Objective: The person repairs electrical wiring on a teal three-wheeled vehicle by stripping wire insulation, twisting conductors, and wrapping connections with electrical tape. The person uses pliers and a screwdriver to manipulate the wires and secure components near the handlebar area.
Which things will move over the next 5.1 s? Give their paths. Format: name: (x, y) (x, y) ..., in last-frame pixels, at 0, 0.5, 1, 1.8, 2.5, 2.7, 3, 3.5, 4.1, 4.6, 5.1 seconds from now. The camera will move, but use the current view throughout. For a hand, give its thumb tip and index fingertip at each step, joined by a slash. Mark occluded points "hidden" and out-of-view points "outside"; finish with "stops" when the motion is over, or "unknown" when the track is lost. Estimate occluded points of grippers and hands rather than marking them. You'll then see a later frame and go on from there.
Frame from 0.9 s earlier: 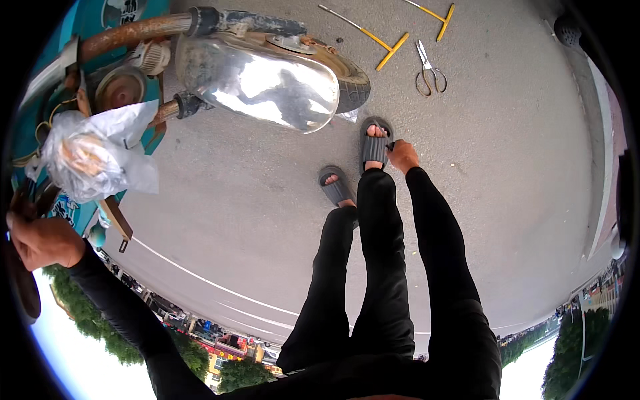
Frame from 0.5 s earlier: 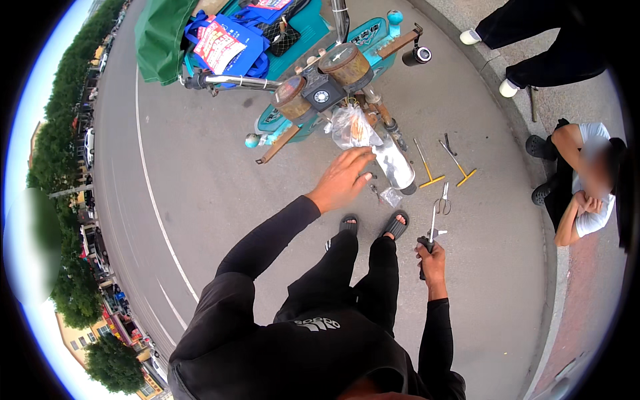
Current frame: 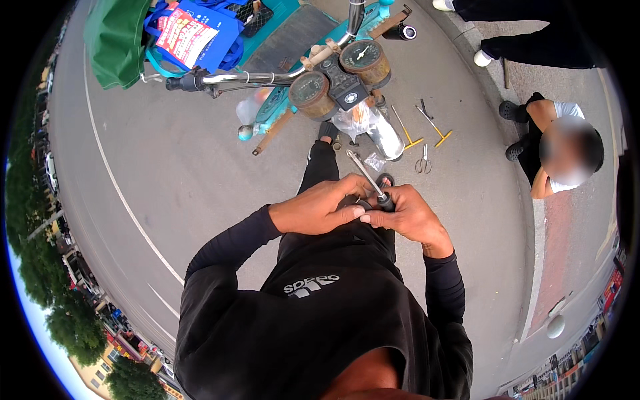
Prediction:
black-handled screwdriver: (378, 191) (392, 113) (385, 119) (377, 114) (373, 123) (374, 121) (379, 122) (389, 153) (379, 265) (464, 210) (440, 204)
left hand: (358, 210)/(365, 189) (272, 7)/(273, 3) (294, 1)/outside outside (295, 10)/(301, 8) (290, 11)/(302, 9) (298, 13)/(303, 5) (301, 15)/(301, 8) outside (424, 164)/(427, 164) (392, 180)/(393, 177)
right hand: (364, 216)/(372, 216) (319, 25)/(325, 31) (341, 26)/(349, 35) (338, 23)/(346, 29) (337, 35)/(342, 43) (335, 34)/(339, 42) (338, 34)/(341, 42) (359, 68)/(363, 76) (392, 225)/(386, 232) (478, 179)/(473, 186) (445, 177)/(444, 184)

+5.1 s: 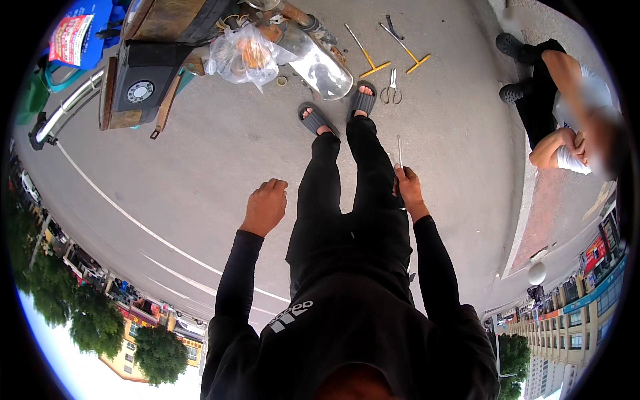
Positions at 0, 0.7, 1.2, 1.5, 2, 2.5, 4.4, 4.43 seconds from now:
black-handled screwdriver: (401, 170) (384, 92) (375, 67) stops
left hand: (281, 193)/(283, 188) (342, 79)/(339, 76) (340, 48)/(333, 44) (341, 48)/(336, 43) (326, 60)/(323, 59) (315, 72)/(313, 73) (268, 108)/(267, 108) (266, 108)/(262, 109)
right hand: (397, 164)/(394, 174) (383, 76)/(386, 74) (385, 38)/(387, 36) (389, 30)/(387, 28) (390, 36)/(390, 36) (376, 37)/(376, 35) (322, 62)/(315, 61) (319, 60)/(311, 59)

